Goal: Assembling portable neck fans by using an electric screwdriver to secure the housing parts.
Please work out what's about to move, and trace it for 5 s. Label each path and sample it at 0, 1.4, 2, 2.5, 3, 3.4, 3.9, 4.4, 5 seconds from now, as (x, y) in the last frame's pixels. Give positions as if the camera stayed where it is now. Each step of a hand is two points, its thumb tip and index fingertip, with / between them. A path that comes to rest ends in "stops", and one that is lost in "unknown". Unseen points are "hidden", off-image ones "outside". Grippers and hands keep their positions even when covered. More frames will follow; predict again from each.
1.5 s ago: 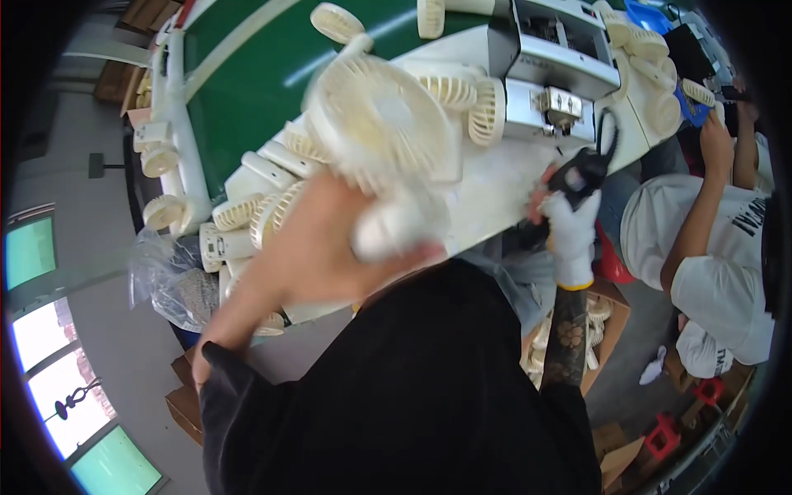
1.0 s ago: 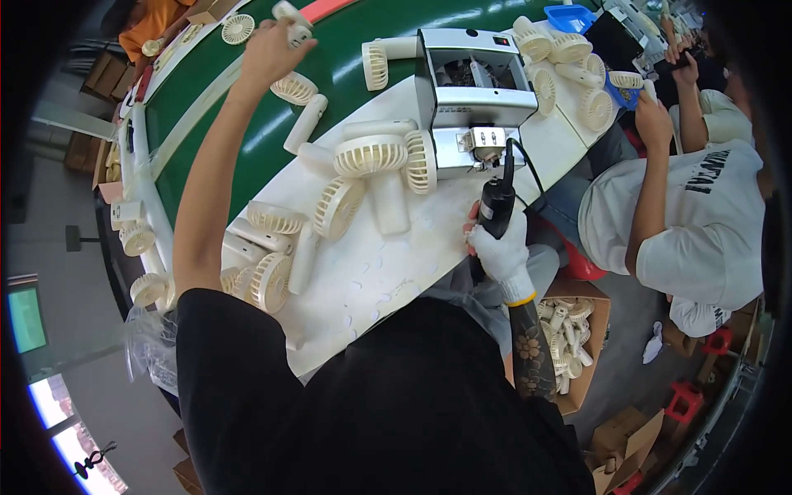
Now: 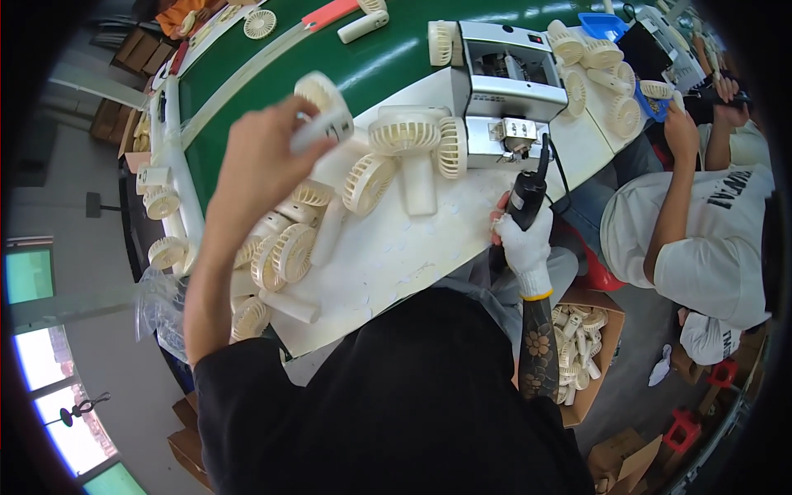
black electric screwdriver: (522, 204) (531, 212) (582, 293) (607, 262) (599, 127) (596, 214) (539, 224) (578, 258) (583, 122)
cream handheld fan: (323, 114) (335, 201) stops
cream handheld fan: (444, 42) outside (519, 269) (452, 256) (468, 246) (489, 254) (496, 258) (500, 257) (486, 255)
left hand: (332, 141)/(313, 119) outside (467, 269)/(445, 218) (482, 238)/(496, 258) (500, 238)/(497, 254) (523, 258)/(510, 269) (518, 283)/(514, 274) (521, 278)/(518, 274) (525, 264)/(511, 269)
right hand: (496, 218)/(500, 208) (512, 214)/(510, 192) (537, 332)/(524, 275) (545, 277)/(562, 244) (587, 118)/(594, 98) (674, 226)/(678, 169) (553, 306)/(601, 207) (614, 340)/(657, 275) (592, 108)/(595, 87)

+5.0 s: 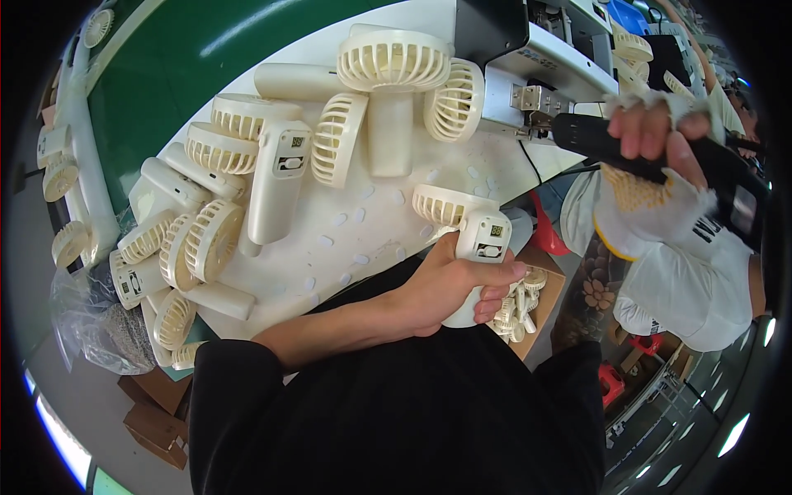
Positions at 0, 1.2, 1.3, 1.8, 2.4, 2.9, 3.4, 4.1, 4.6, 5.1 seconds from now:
black electric screwdriver: (662, 158) (641, 308) (638, 311) (639, 311) (520, 184) (504, 175) (524, 192) (569, 275) (677, 231) (645, 163)
cream handheld fan: (475, 245) (476, 245) (478, 246) (476, 250) (395, 163) outside outside outside outside hidden
cream handheld fan: (392, 93) (392, 93) (392, 93) (392, 93) (392, 93) (392, 93) (441, 32) (505, 260) (452, 242) (473, 231)
left hand: (528, 273)/(510, 274) (522, 276)/(503, 277) (522, 277)/(503, 279) (516, 281)/(495, 279) (443, 258)/(414, 195) outside (408, 73)/outside (499, 320)/(519, 268) (504, 241)/(500, 255) (523, 255)/(514, 261)
right hand: (677, 150)/(696, 139) (655, 377)/(684, 312) (655, 374)/(683, 311) (650, 369)/(680, 317) (495, 193)/(505, 169) (472, 183)/(480, 169) (488, 201)/(496, 167) (530, 312)/(528, 252) (694, 229)/(704, 202) (680, 172)/(687, 133)

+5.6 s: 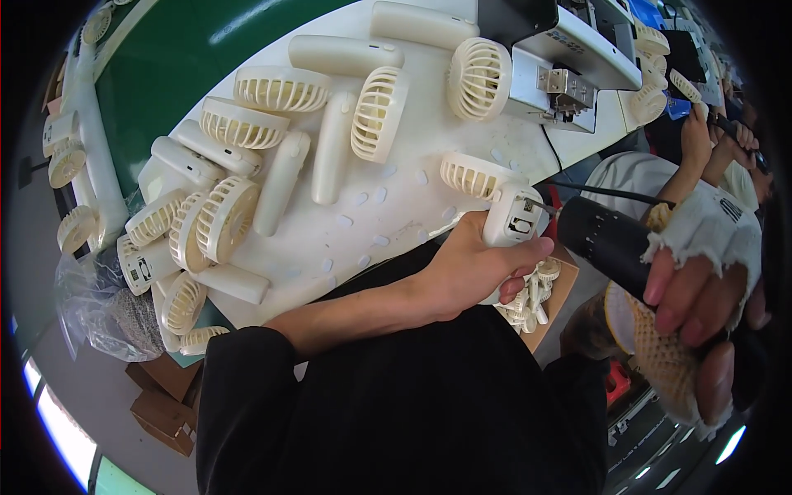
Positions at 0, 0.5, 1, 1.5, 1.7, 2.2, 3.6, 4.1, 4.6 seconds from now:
black electric screwdriver: (662, 272) (722, 126) (686, 148) (691, 224) (666, 301) (645, 300) (687, 285) (662, 294) (656, 297)
cream handheld fan: (504, 219) (489, 219) (485, 227) (493, 222) (497, 225) (499, 221) (497, 223) (501, 228) (499, 229)
left hand: (551, 245)/(537, 257) (543, 229)/(537, 244) (543, 233)/(528, 251) (547, 251)/(526, 256) (547, 254)/(524, 258) (538, 266)/(525, 257) (536, 262)/(512, 258) (533, 271)/(514, 259) (531, 271)/(517, 254)

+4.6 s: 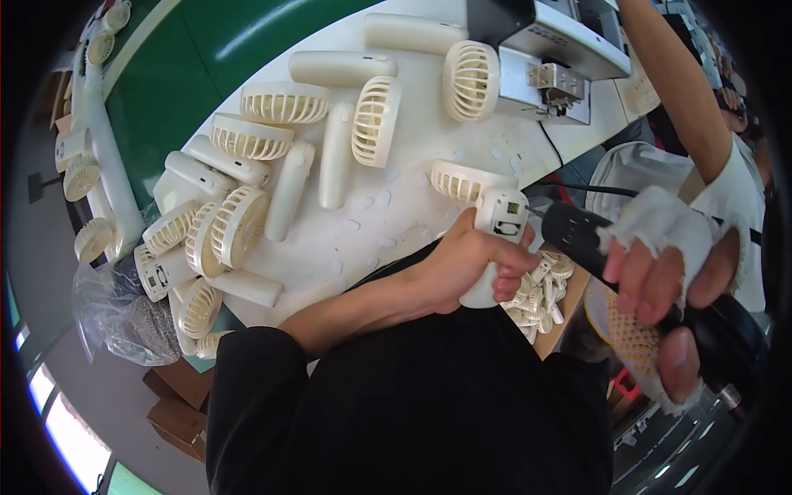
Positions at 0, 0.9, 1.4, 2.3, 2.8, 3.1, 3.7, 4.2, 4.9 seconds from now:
black electric screwdriver: (650, 278) (501, 159) (489, 152) (545, 231) (548, 206) (697, 211) (688, 130) (657, 287) (642, 285)
cream handheld fan: (491, 223) (243, 10) outside outside outside outside outside hidden hidden
cream handheld fan: (450, 58) (450, 58) (450, 58) (499, 276) (524, 337) (488, 225) (487, 217) (495, 214) (502, 220)
left hand: (531, 264)/(517, 248) (327, 103)/(308, 94) outside (418, 206)/(450, 158) (406, 355)/(430, 353) (461, 188)/(490, 226) (531, 209)/(525, 232) (541, 233)/(526, 252) (532, 259)/(528, 265)
right hand: (654, 372)/(712, 283) (483, 185)/(490, 146) (470, 178)/(481, 139) (513, 284)/(501, 229) (528, 276)/(521, 213) (640, 182)/(659, 154) (678, 110)/(683, 86) (713, 398)/(753, 313) (680, 411)/(726, 341)

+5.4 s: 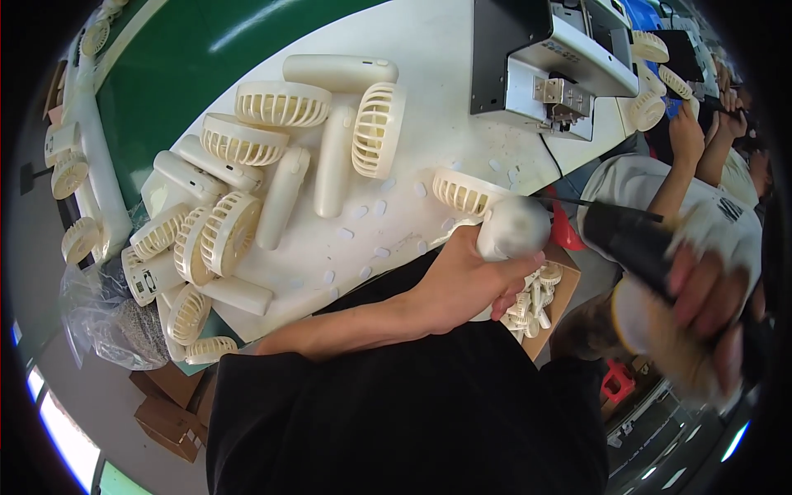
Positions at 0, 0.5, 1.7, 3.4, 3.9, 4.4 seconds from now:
black electric screwdriver: (674, 272) (666, 171) (658, 319) (493, 168) (511, 174) (524, 281)
cream handheld fan: (502, 229) (491, 228) (495, 236) outside stops
right hand: (719, 347)/(748, 298) (713, 192)/(712, 143) (659, 374)/(701, 308) (472, 197)/(479, 146) (484, 191)/(493, 152) (475, 331)/(469, 269)

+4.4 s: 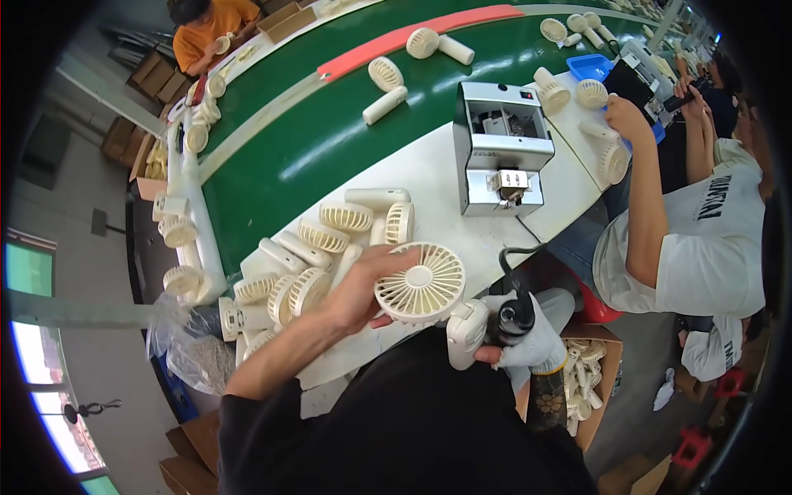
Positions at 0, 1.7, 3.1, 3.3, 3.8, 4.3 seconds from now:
black electric screwdriver: (511, 319) (562, 266) (562, 192) (581, 252) (554, 266) (552, 275)
cream handheld fan: (437, 301) (478, 286) stops
left hand: (411, 246)/(432, 268) (511, 307)/(504, 308) (505, 305)/(492, 304) (506, 305)/(491, 305) (505, 309)/(497, 306) (505, 313)/(497, 310)
right hand: (479, 363)/(468, 316) (608, 310)/(619, 231) (593, 189)/(581, 156) (641, 273)/(637, 209) (574, 299)/(593, 246) (590, 334)/(602, 268)

